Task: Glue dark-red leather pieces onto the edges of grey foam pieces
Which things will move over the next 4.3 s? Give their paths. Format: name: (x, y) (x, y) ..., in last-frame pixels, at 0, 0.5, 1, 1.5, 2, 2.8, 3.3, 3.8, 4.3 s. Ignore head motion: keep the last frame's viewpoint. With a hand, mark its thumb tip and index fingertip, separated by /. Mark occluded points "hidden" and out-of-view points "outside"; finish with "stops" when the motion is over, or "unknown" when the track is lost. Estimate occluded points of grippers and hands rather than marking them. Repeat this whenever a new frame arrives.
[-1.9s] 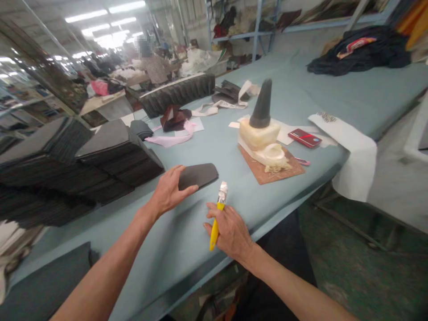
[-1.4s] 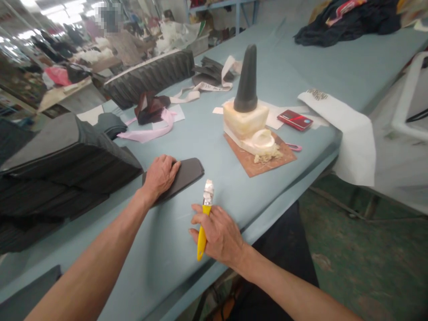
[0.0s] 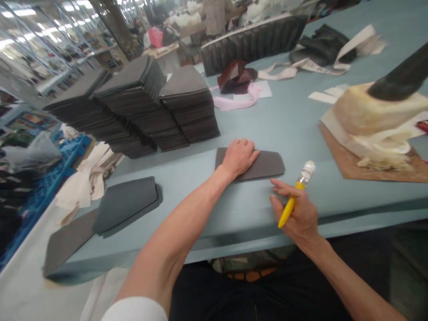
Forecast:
yellow-handled glue brush: (296, 193) (307, 192) (302, 194) (294, 209) (241, 229) (221, 239) (331, 278) (370, 241) (361, 218)
grey tapered foam piece: (250, 164) (242, 178) (240, 182) (241, 178) (241, 174) (242, 175) (237, 184) (229, 198) (228, 199)
left hand: (259, 151)/(251, 151) (255, 165)/(247, 164) (251, 170)/(245, 169) (250, 166)/(245, 165) (249, 162)/(244, 162) (248, 163)/(245, 162) (248, 169)/(244, 170) (245, 179)/(240, 180) (245, 179)/(239, 180)
right hand: (270, 195)/(278, 193) (282, 190)/(288, 189) (278, 196)/(283, 194) (265, 214)/(270, 214) (224, 239)/(228, 234) (204, 256)/(206, 246) (298, 267)/(303, 269) outside/(353, 226) (400, 209)/(360, 215)

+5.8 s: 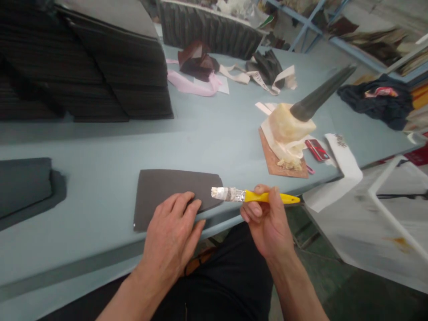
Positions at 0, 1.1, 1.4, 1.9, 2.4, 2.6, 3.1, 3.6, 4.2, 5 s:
yellow-handled glue brush: (253, 196) (215, 193) (211, 193) (193, 182) (170, 165) (162, 165) (153, 165) (158, 163) (160, 161) (198, 161)
right hand: (275, 185)/(253, 194) (223, 187)/(220, 194) (216, 190)/(213, 193) (192, 172)/(192, 183) (157, 163)/(161, 169) (147, 165)/(149, 171) (137, 168)/(140, 172) (146, 164)/(150, 170) (143, 163)/(149, 170) (184, 165)/(185, 170)

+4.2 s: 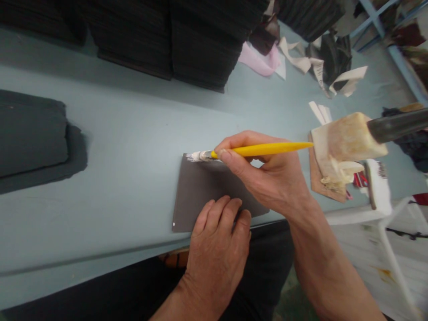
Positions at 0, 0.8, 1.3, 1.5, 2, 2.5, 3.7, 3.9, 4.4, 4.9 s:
yellow-handled glue brush: (241, 152) (281, 164) (304, 173) (312, 178) (335, 191) (378, 228) (239, 273) (249, 263) (290, 249) (323, 237)
left hand: (245, 223)/(246, 213) (240, 221)/(247, 212) (242, 221)/(247, 211) (241, 221)/(246, 210) (238, 222)/(246, 210) (247, 213)/(247, 207) (226, 178)/(230, 182) (225, 177)/(229, 183) (232, 175)/(228, 179) (239, 174)/(226, 177)
right hand: (216, 149)/(216, 159) (257, 162)/(256, 169) (281, 172)/(276, 177) (291, 177)/(283, 182) (311, 188)/(305, 191) (340, 215)/(329, 215) (210, 272)/(212, 279) (224, 262)/(225, 268) (263, 243)/(261, 248) (298, 228)/(293, 232)

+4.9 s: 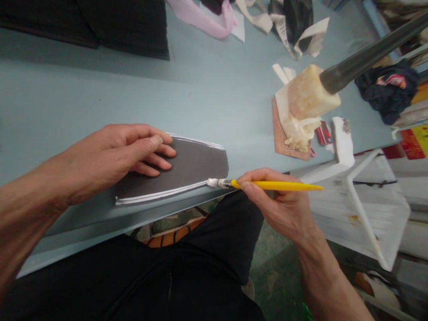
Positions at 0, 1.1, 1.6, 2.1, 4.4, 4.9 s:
yellow-handled glue brush: (259, 185) (216, 218) (152, 213) (166, 216) hidden hidden
left hand: (172, 139)/(172, 149) (166, 142)/(174, 151) (163, 146)/(171, 155) (166, 146)/(172, 156) outside outside
right hand: (239, 182)/(236, 188) (192, 212)/(187, 217) (121, 214)/(124, 216) (145, 214)/(144, 221) unknown

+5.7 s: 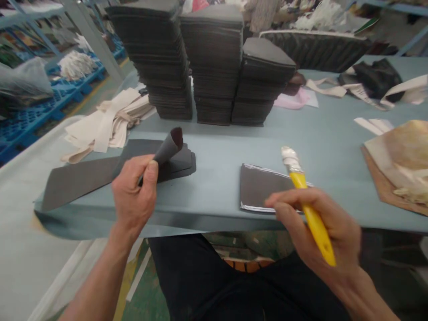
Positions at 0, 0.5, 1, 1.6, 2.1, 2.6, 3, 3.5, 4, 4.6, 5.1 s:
yellow-handled glue brush: (308, 203) (227, 175) (230, 175) (249, 156) hidden (332, 135) (364, 169) (358, 178) (356, 182) (348, 184) (348, 186)
dark-red leather piece with grey backing: (163, 152) (182, 187) (184, 194) (187, 194) hidden (249, 200) (292, 189) (300, 187) (299, 188) (290, 188) (291, 189)
left hand: (154, 164)/(161, 163) (197, 202)/(202, 192) (179, 225)/(161, 209) (182, 194)/(187, 192) unknown
right hand: (275, 203)/(277, 208) (207, 179)/(215, 176) (214, 182)/(219, 182) (204, 205)/(217, 193) unknown

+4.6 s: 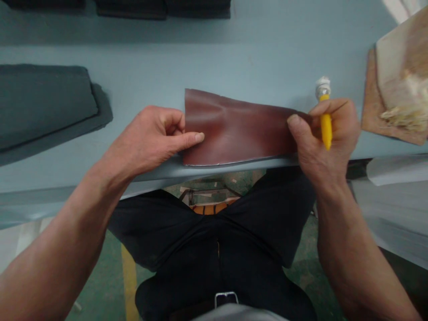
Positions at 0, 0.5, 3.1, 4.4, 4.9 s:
yellow-handled glue brush: (325, 112) (325, 115) (323, 113) (323, 118) (337, 120)
dark-red leather piece with grey backing: (241, 130) (240, 131) (244, 129) (228, 131) (231, 131)
right hand: (286, 121)/(311, 117) (288, 122)/(310, 120) (287, 126)/(297, 120) (274, 147)/(293, 128) (281, 148)/(306, 126)

